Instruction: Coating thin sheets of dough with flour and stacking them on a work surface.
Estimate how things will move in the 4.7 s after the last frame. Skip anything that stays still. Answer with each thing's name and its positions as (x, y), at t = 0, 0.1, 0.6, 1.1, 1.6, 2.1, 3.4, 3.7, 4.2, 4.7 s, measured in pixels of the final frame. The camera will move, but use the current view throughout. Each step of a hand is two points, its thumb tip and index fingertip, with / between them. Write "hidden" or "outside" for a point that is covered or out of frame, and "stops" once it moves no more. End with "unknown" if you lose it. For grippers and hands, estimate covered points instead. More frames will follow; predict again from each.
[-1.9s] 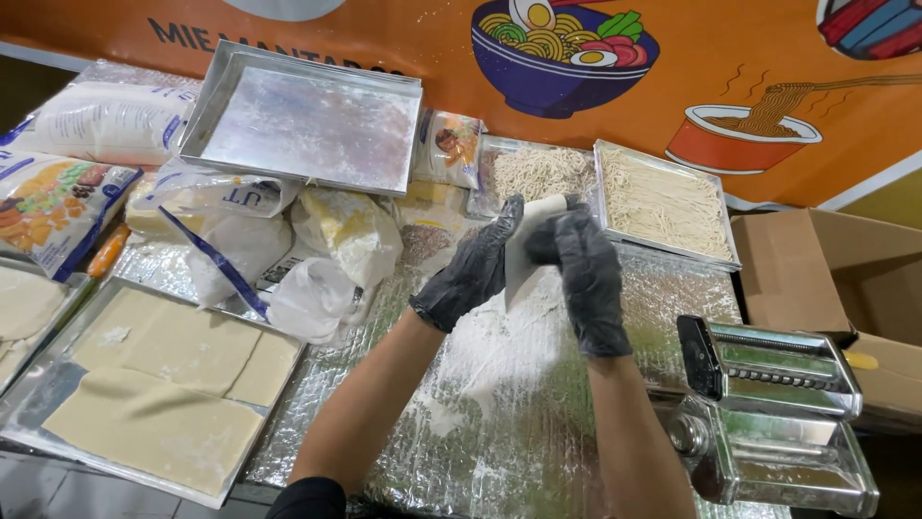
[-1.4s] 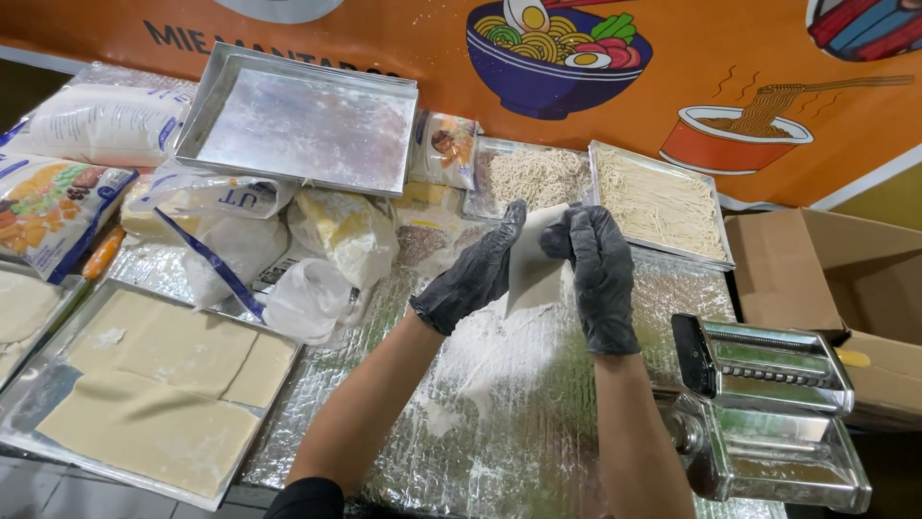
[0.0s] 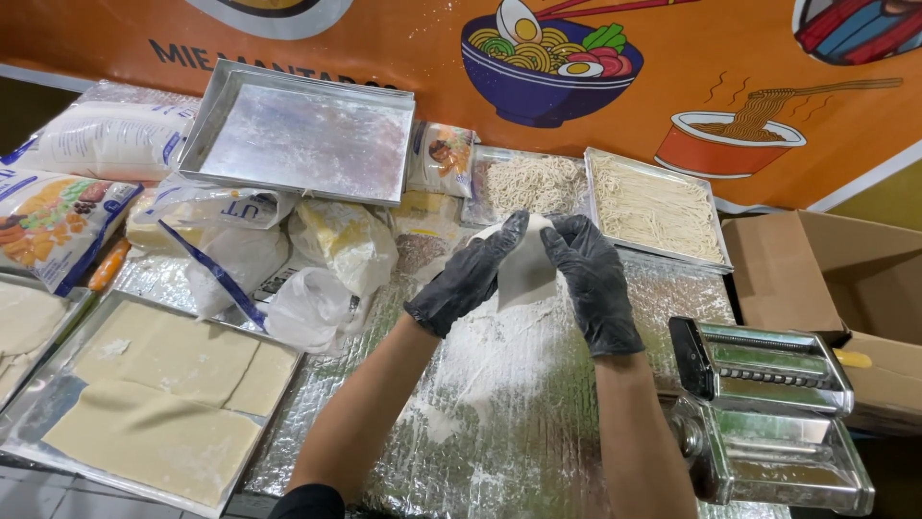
thin pale dough sheet: (527, 262) (526, 258) (515, 286) (520, 285) (526, 251) (530, 266) (566, 219) (618, 225) (585, 250) (587, 255)
left hand: (504, 233)/(504, 245) (500, 230)/(503, 241) (505, 228)/(510, 238) (522, 222)/(530, 230) (525, 204)/(537, 211) (538, 233)/(550, 241) (527, 201)/(540, 185) (512, 204)/(528, 182) (553, 236)/(551, 234) (556, 254)/(556, 234)
right hand: (537, 228)/(538, 230) (537, 229)/(540, 228) (523, 259)/(523, 249) (536, 249)/(538, 235) (522, 255)/(535, 251) (522, 269)/(519, 261) (635, 206)/(616, 217) (628, 194)/(638, 205) (589, 219)/(604, 218) (554, 259)/(581, 239)

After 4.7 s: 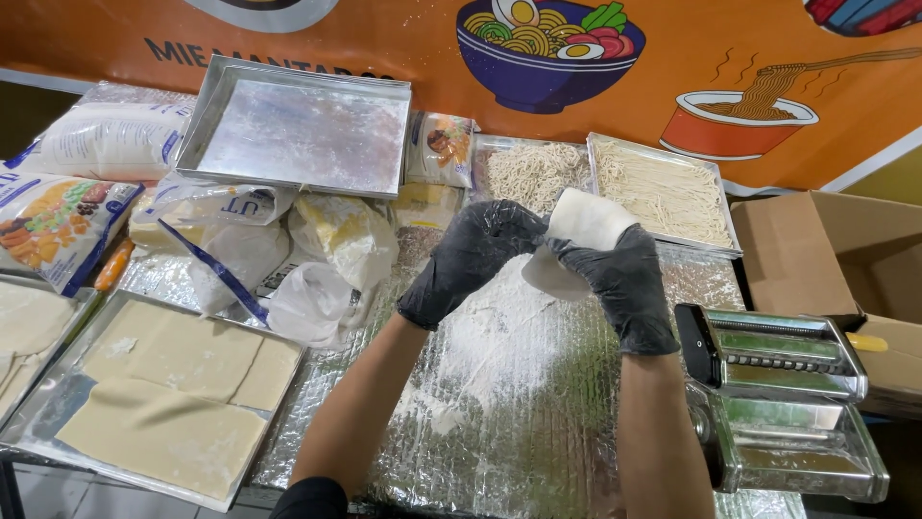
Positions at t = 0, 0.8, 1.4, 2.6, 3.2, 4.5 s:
thin pale dough sheet: (579, 238) (580, 243) (556, 273) (534, 240) (528, 268) (517, 226)
left hand: (547, 237)/(547, 217) (496, 213)/(498, 168) (525, 261)/(535, 271) (522, 203)/(552, 229) (495, 223)/(510, 244) (541, 171)/(545, 185)
right hand: (545, 243)/(573, 222) (546, 241)/(574, 228) (548, 223)/(553, 221) (520, 262)/(510, 257) (532, 226)/(531, 210) (531, 243)/(537, 232)

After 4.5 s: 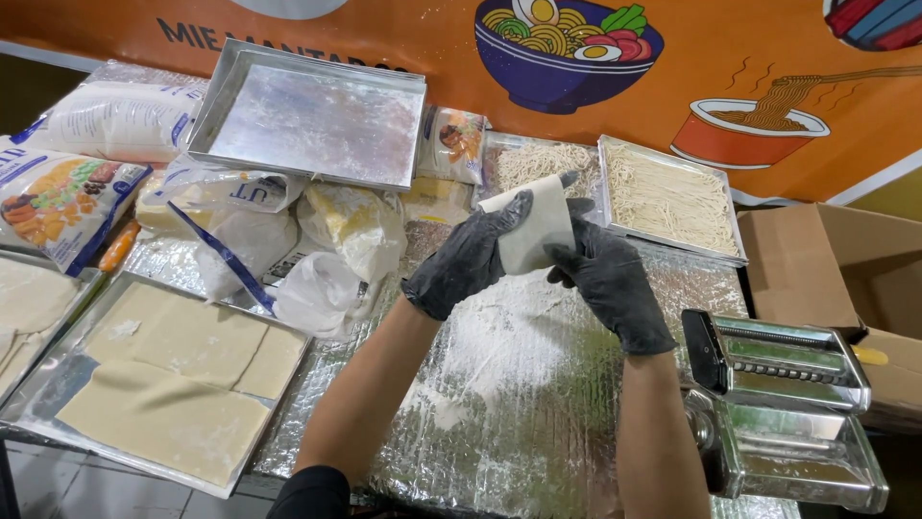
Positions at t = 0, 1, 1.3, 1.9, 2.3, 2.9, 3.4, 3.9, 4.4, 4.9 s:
left hand: (562, 172)/(563, 186) (545, 180)/(561, 188) (540, 191)/(554, 198) (558, 190)/(575, 204) (548, 255)/(524, 191) (523, 195)/(568, 215) (522, 193)/(577, 207) (542, 212)/(554, 213) (521, 233)/(538, 216) (525, 234)/(539, 224)
right hand: (546, 244)/(551, 233) (526, 273)/(535, 267) (538, 266)/(546, 258) (523, 276)/(538, 273) (534, 265)/(538, 261) (522, 290)/(526, 280) (532, 264)/(543, 263) (527, 271)/(534, 270) (551, 252)/(560, 260) (575, 235)/(564, 253)

